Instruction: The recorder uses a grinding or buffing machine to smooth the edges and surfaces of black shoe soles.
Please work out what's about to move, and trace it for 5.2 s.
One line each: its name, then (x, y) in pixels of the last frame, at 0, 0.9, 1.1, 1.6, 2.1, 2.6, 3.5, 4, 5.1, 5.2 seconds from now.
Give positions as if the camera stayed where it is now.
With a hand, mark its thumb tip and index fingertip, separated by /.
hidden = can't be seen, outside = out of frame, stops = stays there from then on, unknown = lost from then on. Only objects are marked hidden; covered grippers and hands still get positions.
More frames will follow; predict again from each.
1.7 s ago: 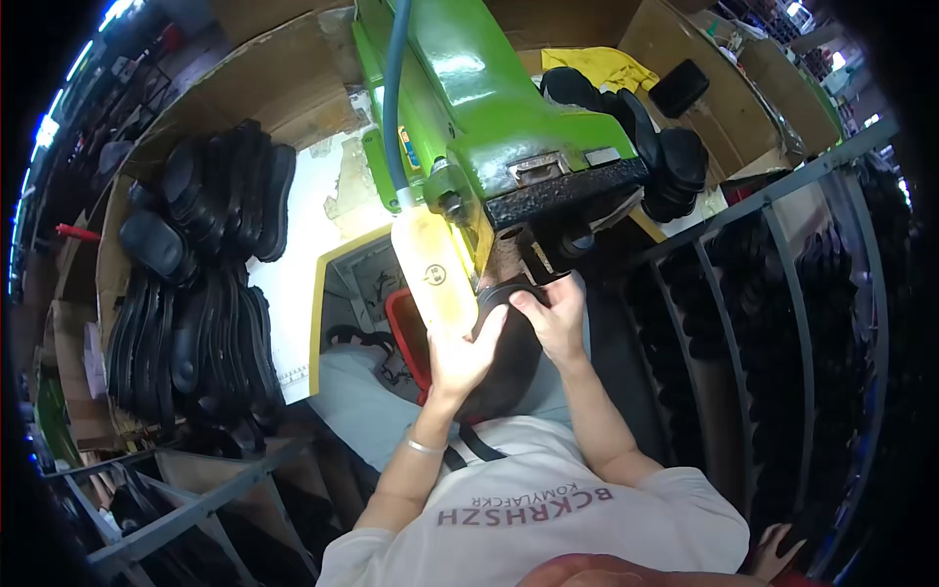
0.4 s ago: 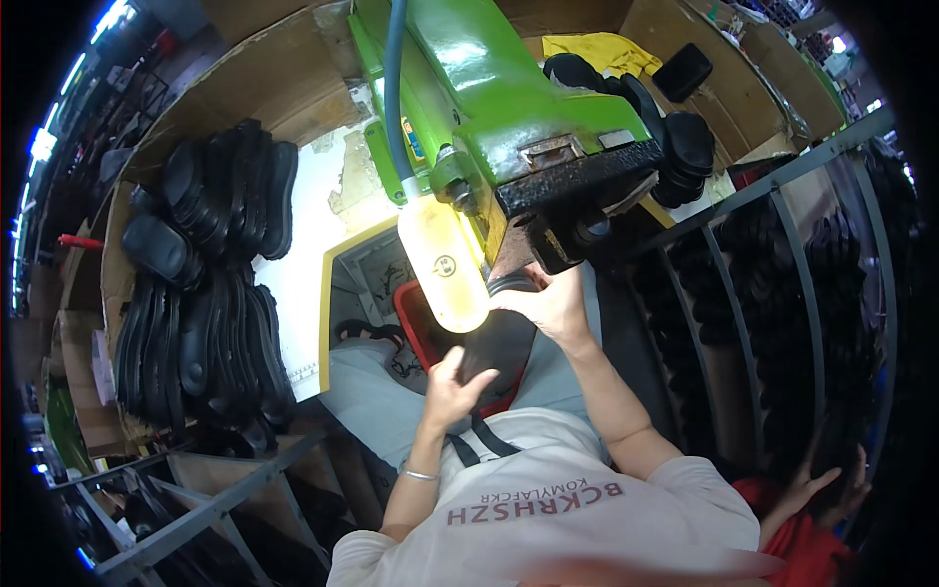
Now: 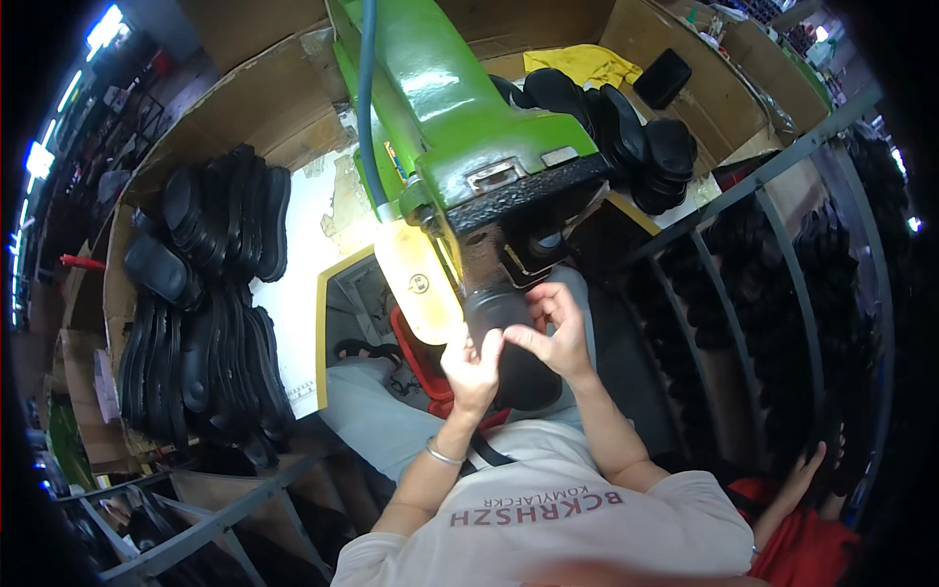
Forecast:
black shoe sole: (514, 349) (553, 308) (553, 284) (546, 275) (518, 101) (515, 105) hidden hidden hidden hidden
black shoe sole: (185, 210) (185, 210) (185, 210) (185, 210) (185, 210) (185, 210) (185, 210) (184, 203) (532, 354) (545, 347)
left hand: (490, 330)/(482, 316) (487, 336)/(465, 323) (483, 316)/(462, 306) (501, 338)/(493, 327) (541, 135)/(507, 128) (532, 148)/(497, 132) (428, 220)/(415, 207) (202, 190)/(181, 200) (515, 320)/(507, 311) (513, 321)/(507, 311)
right hand: (510, 329)/(533, 298) (627, 290)/(641, 274) (622, 251)/(635, 233) (613, 260)/(609, 248) (608, 297)/(604, 298) (586, 222)/(590, 214) (581, 159)/(573, 135) (553, 301)/(548, 286) (555, 404)/(547, 367) (587, 382)/(585, 344)

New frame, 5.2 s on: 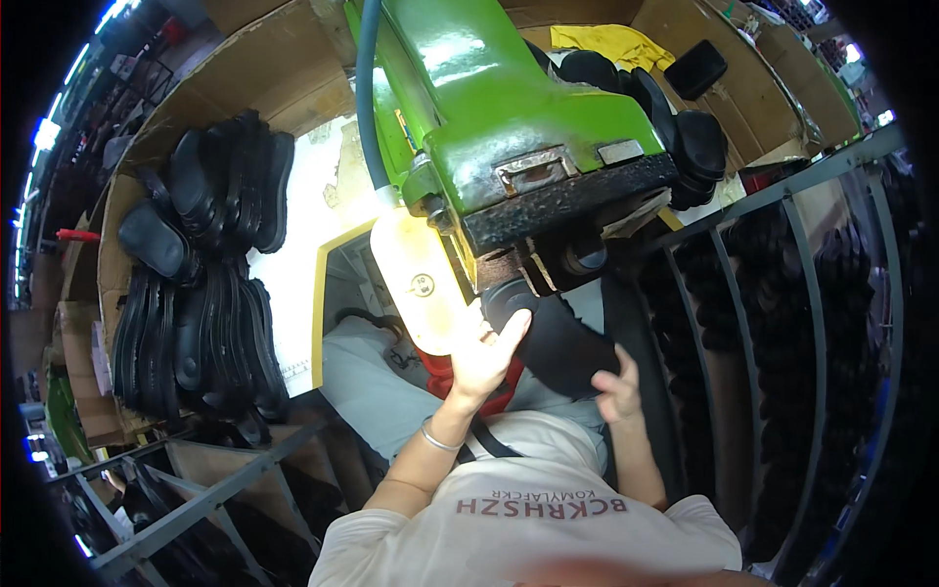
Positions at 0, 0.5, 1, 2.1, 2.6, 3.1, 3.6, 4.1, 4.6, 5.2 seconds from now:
black shoe sole: (555, 340) (534, 307) (545, 301) (511, 318) (465, 354) (532, 351) (547, 314) (473, 321) (563, 331) (571, 77)
black shoe sole: (277, 191) (277, 191) (277, 191) (277, 191) (277, 191) (277, 191) (277, 191) (277, 191) (277, 191) (297, 198)
left hand: (524, 313)/(518, 301) (472, 317)/(461, 287) (496, 344)/(475, 317) (462, 356)/(449, 337) (428, 374)/(406, 354) (507, 300)/(503, 297) (479, 323)/(463, 313) (420, 369)/(403, 367) (476, 352)/(468, 323) (282, 213)/(271, 215)
right hand: (595, 380)/(596, 339) (609, 242)/(619, 218) (618, 239)/(627, 199) (546, 272)/(562, 251) (506, 293)/(521, 262) (521, 409)/(517, 379) (622, 289)/(621, 278) (500, 308)/(514, 232) (570, 291)/(593, 257) (596, 109)/(594, 109)

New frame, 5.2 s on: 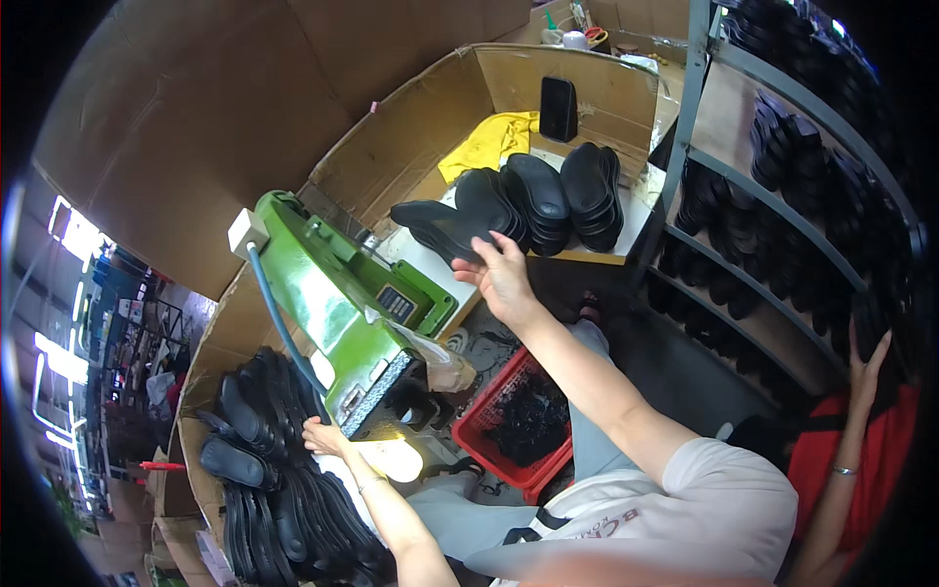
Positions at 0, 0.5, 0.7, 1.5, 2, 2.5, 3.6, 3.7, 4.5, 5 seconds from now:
black shoe sole: (445, 230) (418, 237) stops
black shoe sole: (328, 407) (341, 407) (367, 431) (550, 430) (529, 414) (482, 444) (497, 444) (501, 436) (488, 462) (515, 450)
left hand: (327, 416)/(319, 421) (370, 436)/(358, 445) (397, 464)/(383, 473) (524, 416)/(520, 425) (504, 422)/(487, 423) (449, 481)/(435, 469) (493, 440)/(486, 439) (495, 427)/(485, 430) (480, 451)/(477, 455) (490, 426)/(485, 427)
right hand: (478, 238)/(485, 232) (518, 364)/(515, 357) (506, 433)/(500, 429) (591, 462)/(576, 440) (613, 382)/(609, 356) (531, 389)/(530, 362) (507, 400)/(503, 379) (517, 384)/(515, 368) (497, 413)/(501, 396) (544, 505)/(535, 481)

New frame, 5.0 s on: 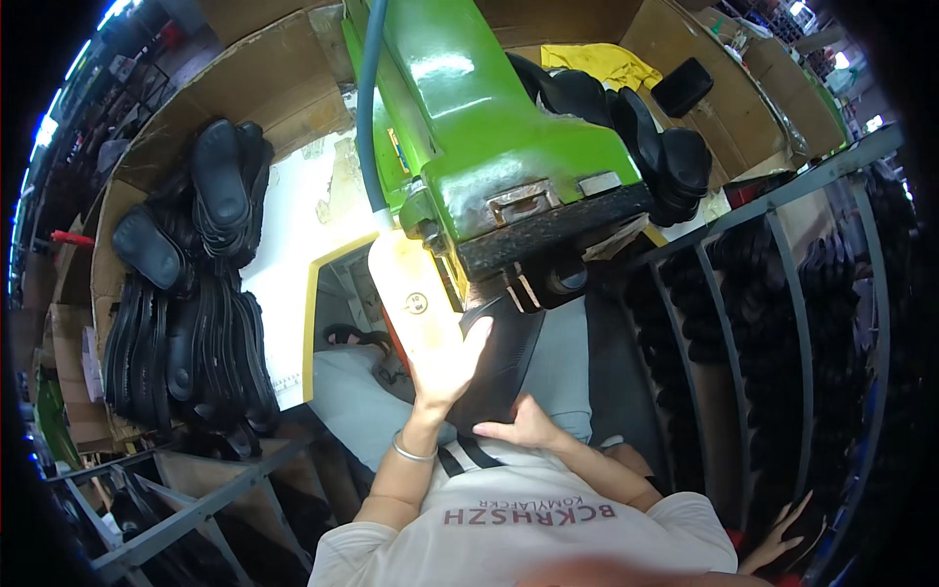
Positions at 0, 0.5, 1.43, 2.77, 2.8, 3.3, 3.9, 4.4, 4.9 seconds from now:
black shoe sole: (496, 364) (543, 343) (435, 351) (501, 366) (503, 365) (538, 317) (473, 363) (655, 186) (591, 88)
black shoe sole: (220, 172) (220, 172) (220, 172) (220, 172) (220, 172) (220, 172) (220, 172) (268, 164) (306, 161)
left hand: (477, 322)/(472, 321) (493, 340)/(485, 327) (372, 360)/(367, 348) (497, 328)/(490, 315) (503, 327)/(497, 315) (452, 328)/(436, 305) (458, 420)/(445, 412) (301, 230)/(292, 226) (281, 220)/(279, 223)
right hand: (479, 432)/(477, 401) (601, 362)/(604, 350) (519, 302)/(519, 274) (507, 383)/(516, 353) (509, 402)/(510, 369) (599, 296)/(606, 281) (471, 328)/(510, 290) (635, 237)/(667, 210) (596, 123)/(620, 112)

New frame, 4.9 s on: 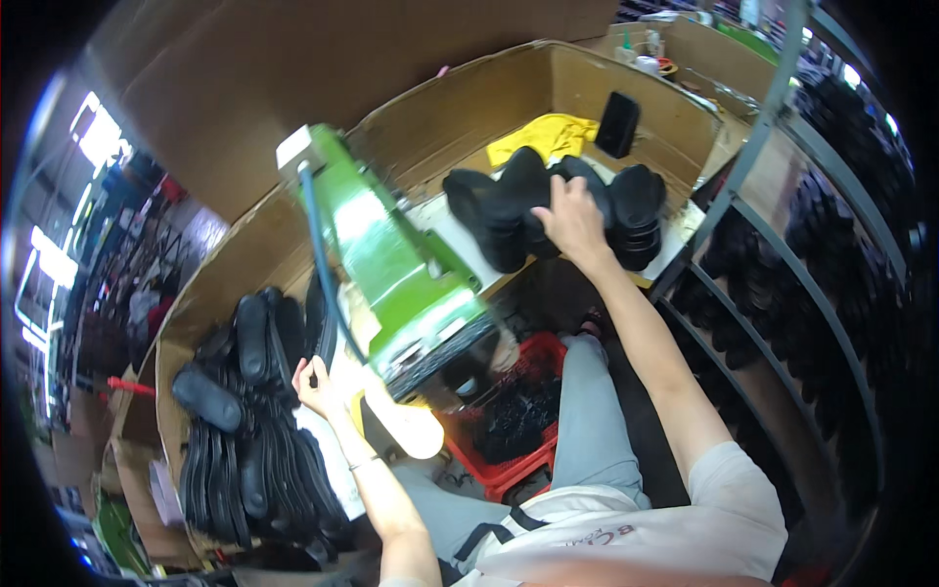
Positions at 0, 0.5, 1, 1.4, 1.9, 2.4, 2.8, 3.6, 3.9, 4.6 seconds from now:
black shoe sole: (321, 320) (345, 354) (507, 451) (536, 436) (520, 407) (474, 448) (515, 434) (510, 413) (450, 442) (516, 411)
left hand: (318, 365)/(317, 368) (364, 392)/(346, 385) (506, 438)/(488, 423) (520, 408)/(515, 400) (482, 427)/(465, 404) (466, 482)/(459, 466) (500, 412)/(497, 408) (462, 427)/(460, 412) (413, 447)/(401, 438) (461, 430)/(455, 413)
right hand: (541, 210)/(558, 189) (510, 390)/(509, 376) (537, 465)/(528, 452) (569, 483)/(556, 455) (583, 366)/(584, 337) (498, 406)/(500, 377) (537, 476)/(530, 456) (561, 328)/(559, 318) (522, 386)/(522, 361) (578, 324)/(578, 317)

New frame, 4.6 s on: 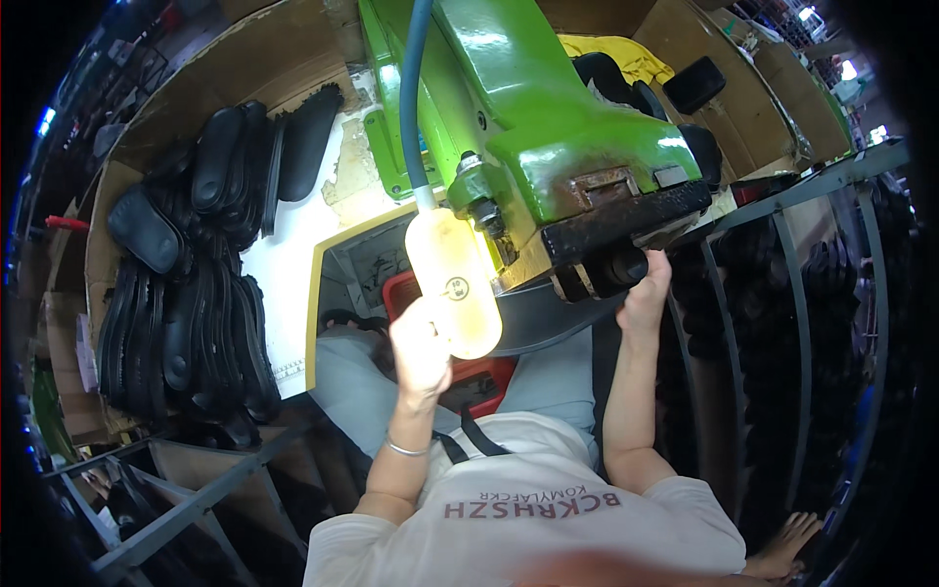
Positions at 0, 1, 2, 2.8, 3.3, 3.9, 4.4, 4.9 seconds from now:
black shoe sole: (536, 316) (498, 356) (746, 146) (697, 147) (697, 147) (697, 147) hidden hidden
black shoe sole: (308, 142) (308, 142) hidden (318, 171) (476, 336) (551, 342) (511, 320) (490, 354)
left hand: (457, 319)/(453, 296) (490, 346)/(482, 333) (302, 164)/(284, 158) (339, 215)/(311, 210) (440, 334)/(430, 318) (506, 315)/(497, 317) (434, 324)/(421, 301) (469, 394)/(464, 374)
right hand: (626, 244)/(625, 237) (503, 307)/(517, 299) (734, 177)/(772, 168) (541, 278)/(548, 268) (528, 350)/(523, 324) (597, 371)/(596, 337) (590, 267)/(593, 230) (509, 304)/(520, 263)

